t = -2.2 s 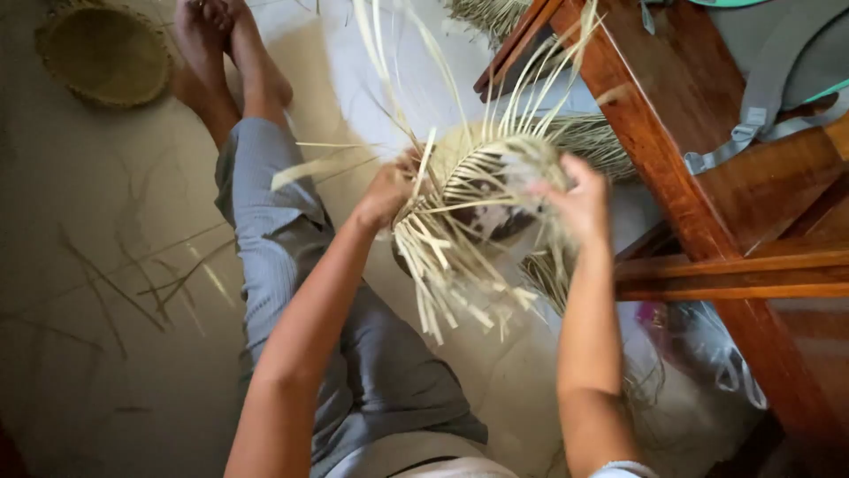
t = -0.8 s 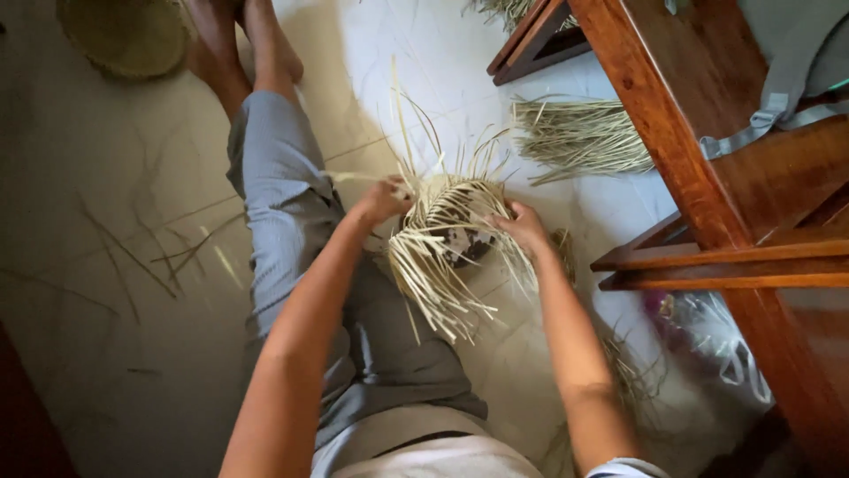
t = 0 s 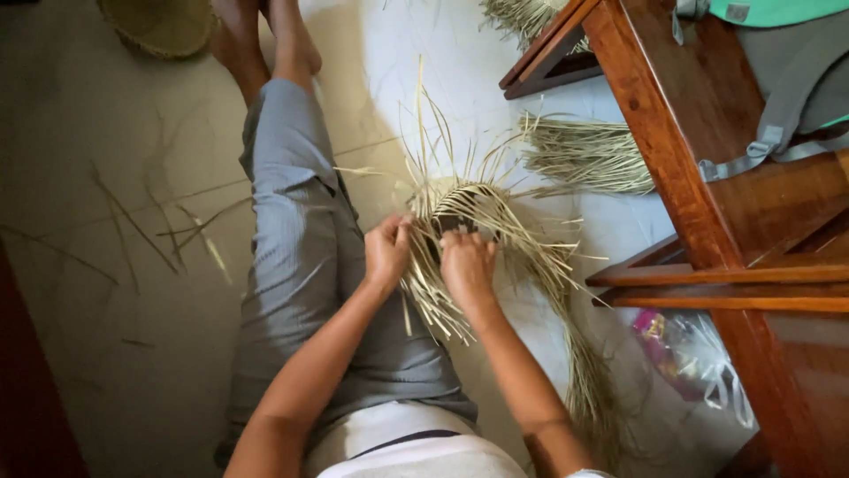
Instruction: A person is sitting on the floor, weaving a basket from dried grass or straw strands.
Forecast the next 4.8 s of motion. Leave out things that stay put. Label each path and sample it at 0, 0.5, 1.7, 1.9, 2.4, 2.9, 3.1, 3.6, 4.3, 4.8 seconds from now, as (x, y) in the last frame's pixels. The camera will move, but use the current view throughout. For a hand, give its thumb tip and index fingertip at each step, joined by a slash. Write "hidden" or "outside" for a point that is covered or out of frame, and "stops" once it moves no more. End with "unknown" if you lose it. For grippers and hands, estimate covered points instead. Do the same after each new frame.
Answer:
partly woven straw basket: (458, 232) (453, 228) (449, 226) (453, 226) (444, 227) (440, 227) (438, 227) (444, 224) (442, 227) (453, 225)
left hand: (408, 224)/(412, 227) (425, 225)/(416, 225) (426, 217)/(420, 211) (420, 201)/(410, 208) (389, 222)/(388, 222) stops
right hand: (443, 245)/(445, 243) (437, 249)/(439, 245) (423, 216)/(432, 208) (399, 230)/(398, 231) (404, 217)/(396, 210) (447, 179)/(452, 178) (456, 190)/(461, 169) (429, 234)/(433, 200) (458, 202)/(464, 206) (547, 152)/(555, 144)

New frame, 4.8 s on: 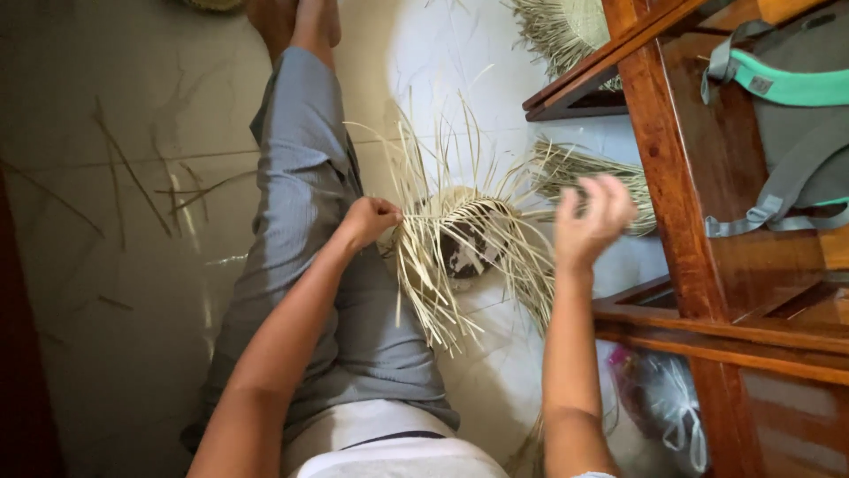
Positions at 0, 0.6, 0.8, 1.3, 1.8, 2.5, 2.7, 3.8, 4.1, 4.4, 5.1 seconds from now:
right hand: (569, 182)/(580, 177) (409, 210)/(414, 203) (406, 213)/(412, 207) (402, 211)/(409, 208) (401, 210)/(408, 204) (409, 217)/(411, 210) (412, 226)/(412, 228) (406, 241)/(406, 232) (411, 230)/(417, 222) (416, 223)/(416, 221) (414, 230)/(417, 226)

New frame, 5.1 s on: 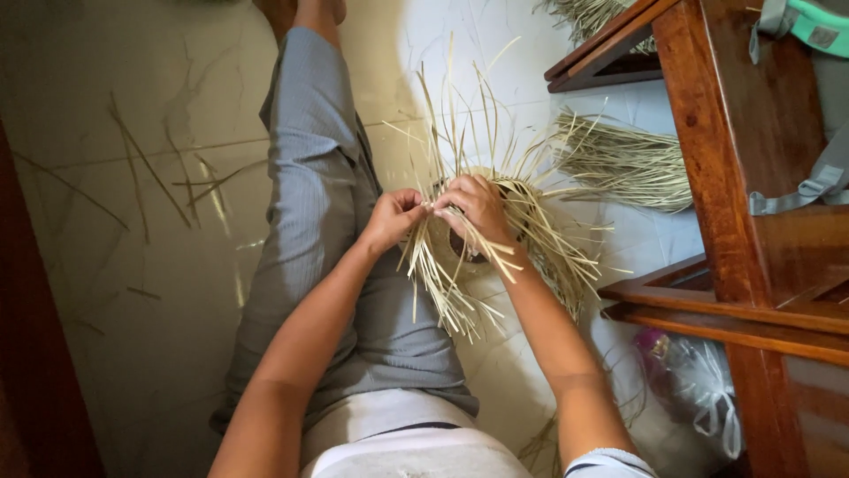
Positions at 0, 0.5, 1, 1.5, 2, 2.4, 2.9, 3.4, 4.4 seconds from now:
left hand: (427, 212)/(424, 213) (426, 211)/(425, 211) (433, 209)/(424, 211) (424, 204)/(426, 209) (432, 207)/(433, 208) (432, 208)/(433, 209) (442, 203)/(440, 200) (442, 208)/(442, 209) (440, 209)/(435, 218)
right hand: (435, 213)/(438, 209) (439, 197)/(448, 193) (438, 194)/(452, 196) (438, 195)/(448, 189) (447, 194)/(440, 192) (445, 207)/(443, 206) (443, 200)/(450, 196) (456, 187)/(469, 198) (451, 223)/(455, 202)

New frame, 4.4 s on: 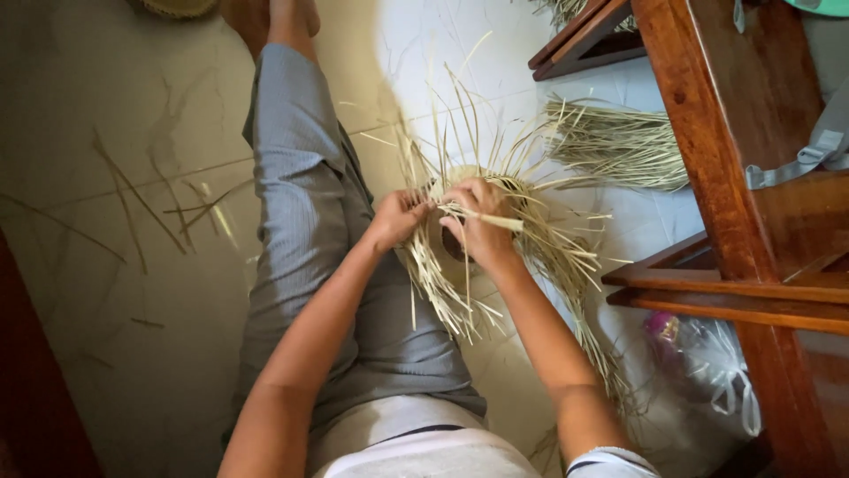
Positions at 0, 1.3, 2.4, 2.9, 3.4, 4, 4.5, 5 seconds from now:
left hand: (429, 209)/(425, 218) (428, 205)/(430, 208) (443, 210)/(441, 203) (446, 205)/(439, 208) (444, 209)/(435, 212) (440, 207)/(436, 208) (445, 211)/(439, 207) (442, 203)/(434, 204)
right hand: (441, 221)/(442, 201) (448, 210)/(451, 208) (452, 193)/(458, 189) (454, 194)/(461, 192) (454, 210)/(456, 208) (449, 188)/(453, 184) (458, 183)/(464, 184) (453, 183)/(458, 180)

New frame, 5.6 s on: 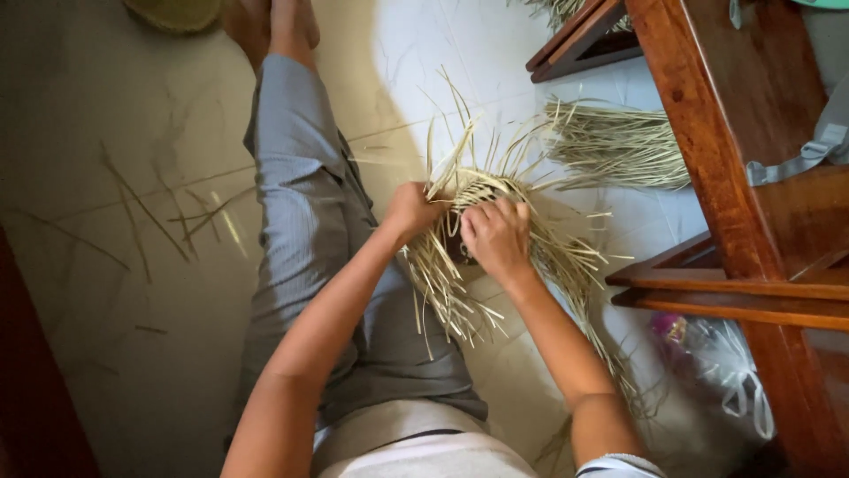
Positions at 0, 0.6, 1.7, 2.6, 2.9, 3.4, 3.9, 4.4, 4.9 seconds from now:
left hand: (449, 208)/(440, 207) (445, 202)/(436, 202) (423, 184)/(412, 180) (399, 204)/(400, 200) (397, 203)/(399, 201) (397, 201)/(399, 199) (403, 207)/(407, 208) stops
right hand: (466, 214)/(471, 218) (453, 208)/(465, 203) (396, 232)/(397, 236) (408, 173)/(416, 167) (406, 208)/(407, 199) (405, 196)/(416, 191) (410, 203)/(411, 199) (408, 197)/(417, 192) (411, 218)/(406, 205)

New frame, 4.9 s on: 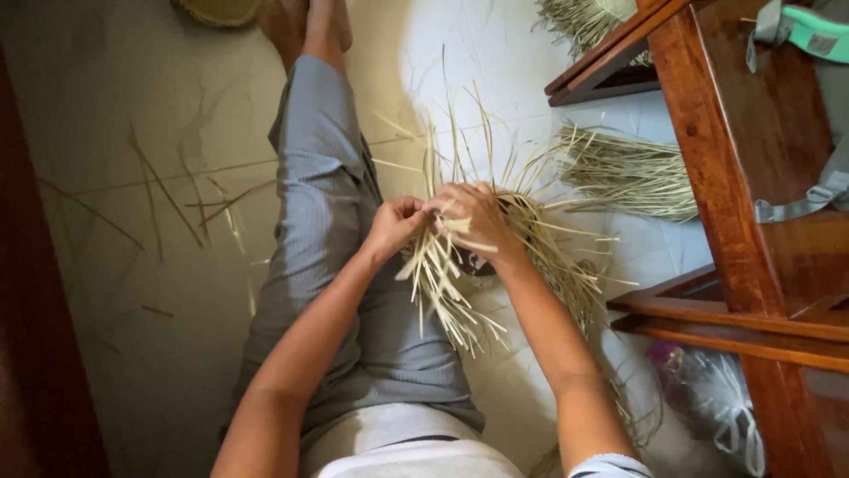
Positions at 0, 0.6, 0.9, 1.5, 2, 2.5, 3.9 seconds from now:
right hand: (433, 225)/(430, 212) (439, 214)/(433, 210) (442, 216)/(441, 216) (450, 209)/(444, 206) (436, 201)/(434, 201) (444, 212)/(447, 204) (441, 203)/(449, 200)

